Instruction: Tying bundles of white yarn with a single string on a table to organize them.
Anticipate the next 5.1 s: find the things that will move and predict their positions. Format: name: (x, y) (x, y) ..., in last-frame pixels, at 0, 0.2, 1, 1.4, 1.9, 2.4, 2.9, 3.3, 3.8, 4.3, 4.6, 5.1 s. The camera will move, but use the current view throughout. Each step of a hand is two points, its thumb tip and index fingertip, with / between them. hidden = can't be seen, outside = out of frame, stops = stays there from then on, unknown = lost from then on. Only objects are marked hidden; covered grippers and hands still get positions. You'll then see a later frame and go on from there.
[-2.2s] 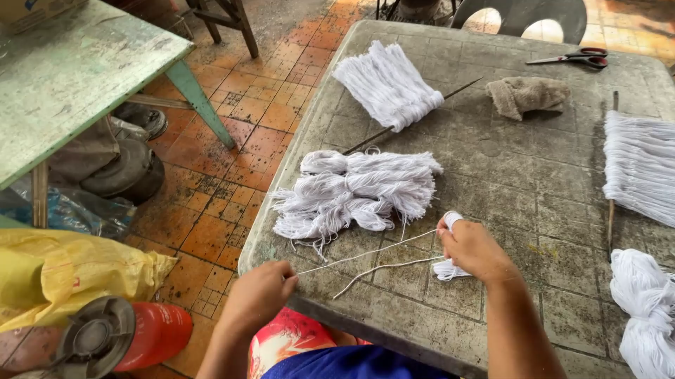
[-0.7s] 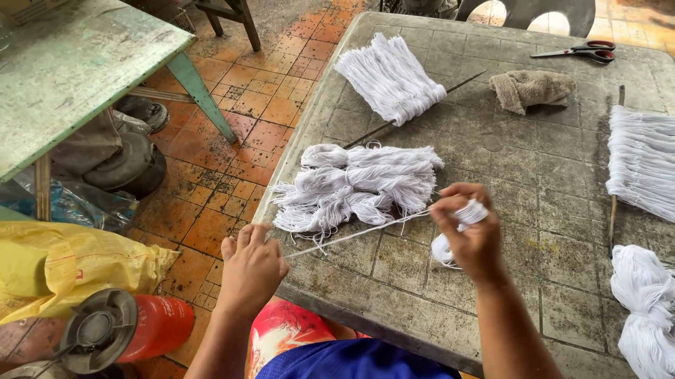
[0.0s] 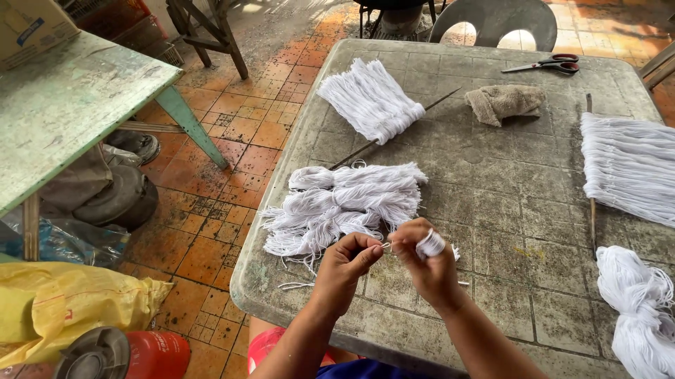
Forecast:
small bunch of white yarn strands: (430, 245) (408, 252) (422, 246) (411, 252) (462, 249) (444, 220) (474, 225) (456, 229) (417, 251) (433, 257) stops
left hand: (381, 249)/(378, 252) (394, 269)/(397, 264) (375, 249)/(372, 248) (379, 251)/(378, 249) (374, 225)/(374, 224) (372, 224)/(367, 223) (353, 215)/(361, 210) (361, 221)/(364, 213) (333, 274)/(332, 284) (278, 285)/(276, 286) (295, 284)/(290, 286) (325, 305)/(317, 306)
right hand: (396, 246)/(392, 241) (386, 253)/(384, 266) (390, 247)/(392, 248) (413, 234)/(404, 243) (468, 244)/(453, 249) (414, 219)/(408, 210) (489, 188)/(481, 191) (418, 239)/(412, 234) (396, 261)/(397, 260) (423, 232)/(420, 245) (421, 236)/(421, 249) (417, 238)/(416, 248)

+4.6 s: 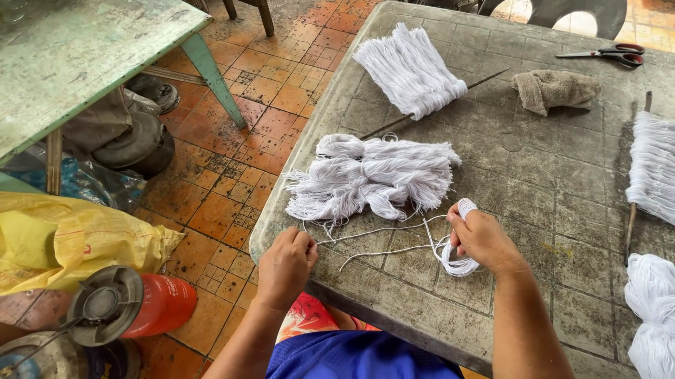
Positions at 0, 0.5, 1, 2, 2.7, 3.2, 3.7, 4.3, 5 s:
small bunch of white yarn strands: (457, 242) (455, 237) (482, 225) (432, 228) (451, 224) (444, 230) (468, 230) (437, 210) (575, 228)
left hand: (314, 247)/(308, 249) (341, 271)/(334, 272) (285, 229)/(283, 232) (415, 232)/(413, 231) (411, 232)/(409, 227) (406, 225)/(403, 222) (407, 213)/(408, 213) (387, 213)/(382, 209) (382, 211)/(379, 189)
right hand: (449, 216)/(446, 230) (445, 217)/(442, 228) (469, 215)/(465, 222) (416, 220)/(412, 228) (423, 220)/(418, 223) (440, 218)/(433, 220) (440, 248)/(433, 255) (402, 215)/(401, 209) outside/(666, 201)

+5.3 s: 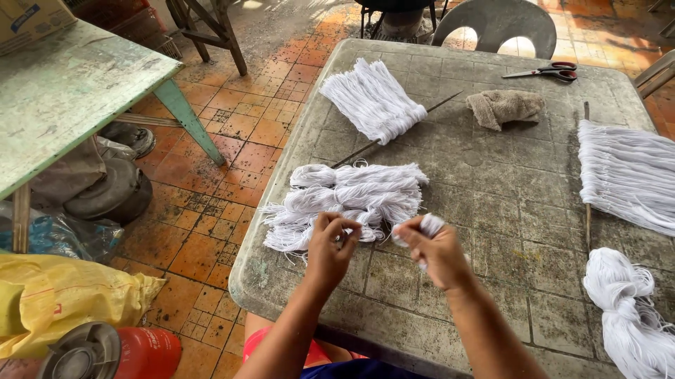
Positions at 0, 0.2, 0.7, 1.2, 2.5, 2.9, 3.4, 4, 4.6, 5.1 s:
small bunch of white yarn strands: (428, 226) (417, 234) (415, 238) (410, 239) (402, 268) (424, 237) (410, 246) (443, 254) (443, 253) (467, 225)
left hand: (359, 234)/(360, 228) (373, 242)/(375, 240) (381, 249)/(377, 247) (379, 247)/(374, 245) (345, 197)/(346, 196) (391, 260)/(395, 247) (358, 274)/(348, 279) (288, 275)/(288, 278) (337, 294)/(331, 294) (318, 283)/(312, 285)
right hand: (405, 232)/(400, 236) (391, 234)/(390, 238) (393, 235)/(387, 236) (387, 244)/(380, 238) (385, 296)/(387, 297) (398, 249)/(400, 251) (390, 260)/(395, 266) (430, 232)/(430, 246) (426, 234)/(427, 244) (471, 210)/(470, 205)

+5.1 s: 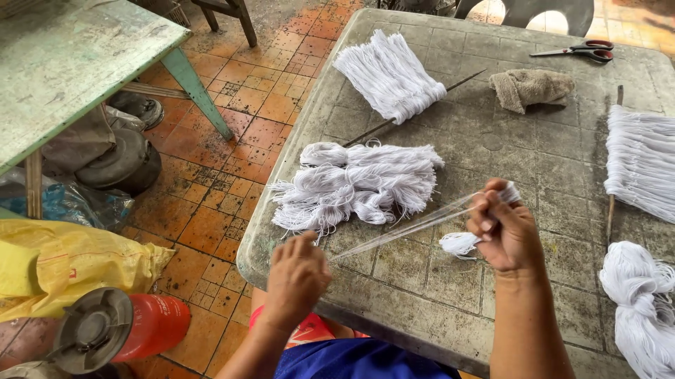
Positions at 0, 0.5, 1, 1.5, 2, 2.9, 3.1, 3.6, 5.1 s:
small bunch of white yarn strands: (485, 215) (458, 217) (457, 241) (410, 244) (434, 238) (425, 237) (408, 256) (500, 225) (438, 234)
left hand: (325, 266)/(319, 267) (318, 238)/(325, 241) (403, 235)/(399, 233) (407, 242)/(403, 245) (392, 239)/(391, 234) (395, 235)/(393, 233) (394, 231)/(393, 231) (359, 177)/(357, 175) (307, 256)/(304, 255)
right hand: (491, 199)/(490, 194) (419, 224)/(424, 214) (411, 236)/(421, 214) (402, 236)/(391, 232) (406, 233)/(402, 233) (433, 221)/(424, 219) (380, 286)/(395, 278) (562, 192)/(590, 155) (436, 228)/(438, 239)

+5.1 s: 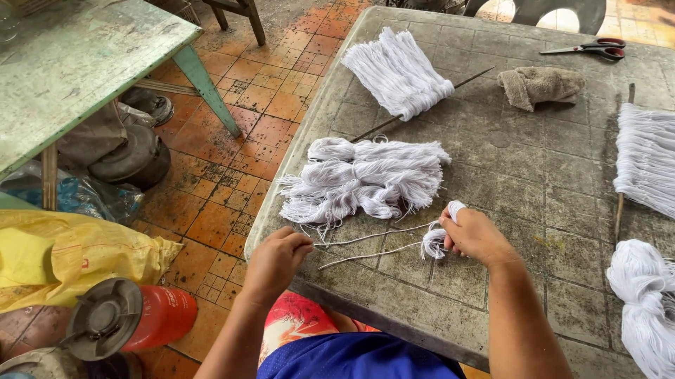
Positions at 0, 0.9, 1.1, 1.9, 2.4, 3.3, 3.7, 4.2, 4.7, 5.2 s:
small bunch of white yarn strands: (443, 228) (456, 225) (473, 231) (455, 222) (419, 232) (456, 217) (444, 223) (473, 227) (468, 202) (436, 224)
left hand: (313, 248)/(310, 246) (320, 265)/(314, 261) (321, 266)/(315, 255) (417, 225)/(418, 218) (426, 247)/(425, 241) (411, 221)/(408, 222) (412, 226)/(409, 224) (382, 203)/(382, 201) (375, 198)/(374, 195) (366, 195)/(366, 196)
right hand: (441, 222)/(443, 233) (455, 212)/(454, 223) (479, 221)/(470, 226) (425, 219)/(420, 218) (410, 228)/(405, 233) (427, 219)/(424, 218) (451, 210)/(444, 217) (514, 212)/(508, 200) (433, 199)/(429, 191) (389, 210)/(384, 204)

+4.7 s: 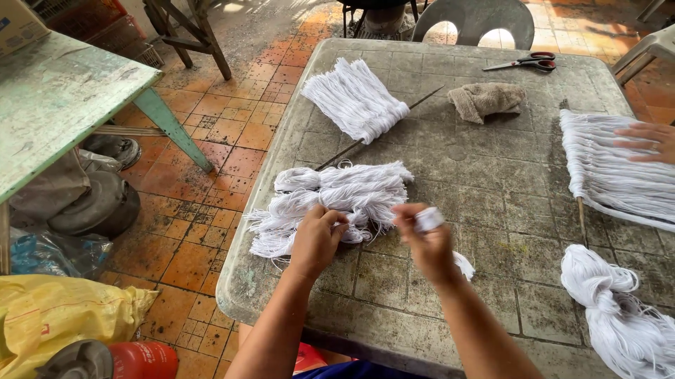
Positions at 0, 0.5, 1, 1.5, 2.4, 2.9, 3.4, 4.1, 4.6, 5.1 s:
small bunch of white yarn strands: (431, 222) (406, 245) (402, 248) (404, 249) (403, 251) (404, 250) (398, 234) (519, 222) (403, 252) (443, 259)
left hand: (345, 226)/(344, 222) (335, 224)/(335, 225) (339, 229)/(338, 228) (339, 229)/(342, 230) (343, 231)/(341, 231) (340, 229)/(338, 231) (328, 216)/(337, 211) (337, 224)/(338, 213) (384, 273)/(389, 249) (297, 291)/(295, 306)
right hand: (398, 223)/(394, 215) (360, 237)/(354, 231) (346, 233)/(345, 231) (349, 230)/(347, 232) (350, 229)/(345, 231) (353, 226)/(350, 230) (364, 221)/(362, 222) (569, 183)/(577, 181) (379, 259)/(380, 260) (433, 233)/(436, 243)

